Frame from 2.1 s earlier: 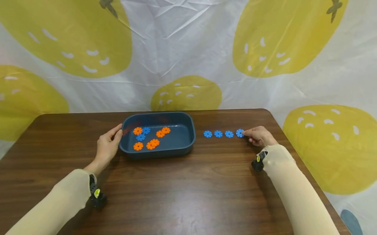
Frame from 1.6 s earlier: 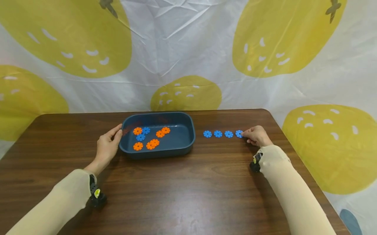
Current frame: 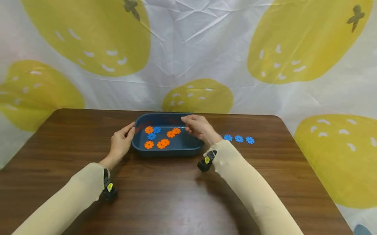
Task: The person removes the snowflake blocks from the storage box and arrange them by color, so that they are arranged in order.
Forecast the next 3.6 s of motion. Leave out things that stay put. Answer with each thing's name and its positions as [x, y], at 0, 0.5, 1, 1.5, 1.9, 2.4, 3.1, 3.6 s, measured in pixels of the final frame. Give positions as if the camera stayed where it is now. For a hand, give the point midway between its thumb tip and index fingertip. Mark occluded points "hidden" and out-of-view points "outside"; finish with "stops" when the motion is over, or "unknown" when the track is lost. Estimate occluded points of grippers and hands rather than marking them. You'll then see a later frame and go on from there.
blue snowflake block: [151, 136] [151, 136] [151, 136] [151, 137] [150, 137] [150, 136] [150, 130] [164, 122]
right hand: [184, 119] [160, 132] [158, 136] [158, 136] [158, 137] [158, 136] [159, 131] [171, 123]

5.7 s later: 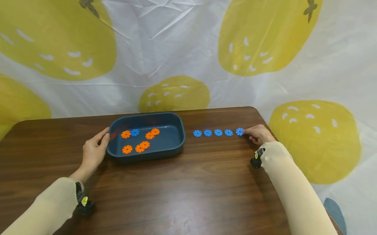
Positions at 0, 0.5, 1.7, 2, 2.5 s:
right hand: [243, 133] [242, 133] [241, 133] [240, 125] [183, 114]

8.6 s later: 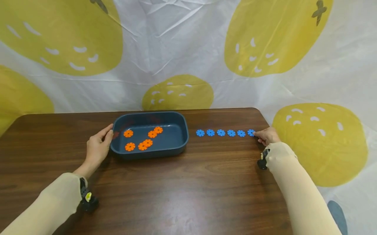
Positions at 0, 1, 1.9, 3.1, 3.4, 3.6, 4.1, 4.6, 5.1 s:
orange snowflake block: [148, 143] [148, 143] [148, 143] [147, 141] [147, 139] [147, 137] [149, 132] [160, 123] [194, 123]
right hand: [253, 135] [253, 125] [156, 138] [155, 141] [155, 138] [155, 137] [156, 132] [167, 124] [198, 124]

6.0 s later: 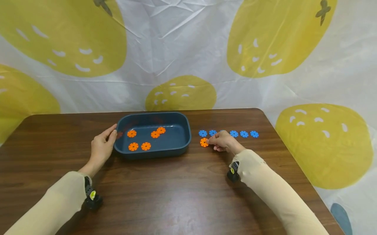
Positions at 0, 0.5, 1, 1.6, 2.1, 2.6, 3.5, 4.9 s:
right hand: [209, 141] [209, 143] [209, 143] [208, 134] [165, 129] [152, 141] [153, 144] [153, 144]

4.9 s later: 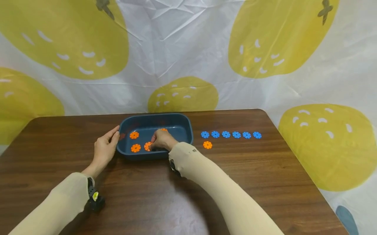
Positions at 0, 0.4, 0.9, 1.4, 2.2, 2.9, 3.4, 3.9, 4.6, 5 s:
orange snowflake block: [148, 146] [148, 140] [160, 130] [193, 124] [218, 143] stops
right hand: [156, 145] [156, 141] [166, 131] [196, 125] [221, 142] [222, 143] [221, 144] [221, 140] [152, 134] [141, 143]

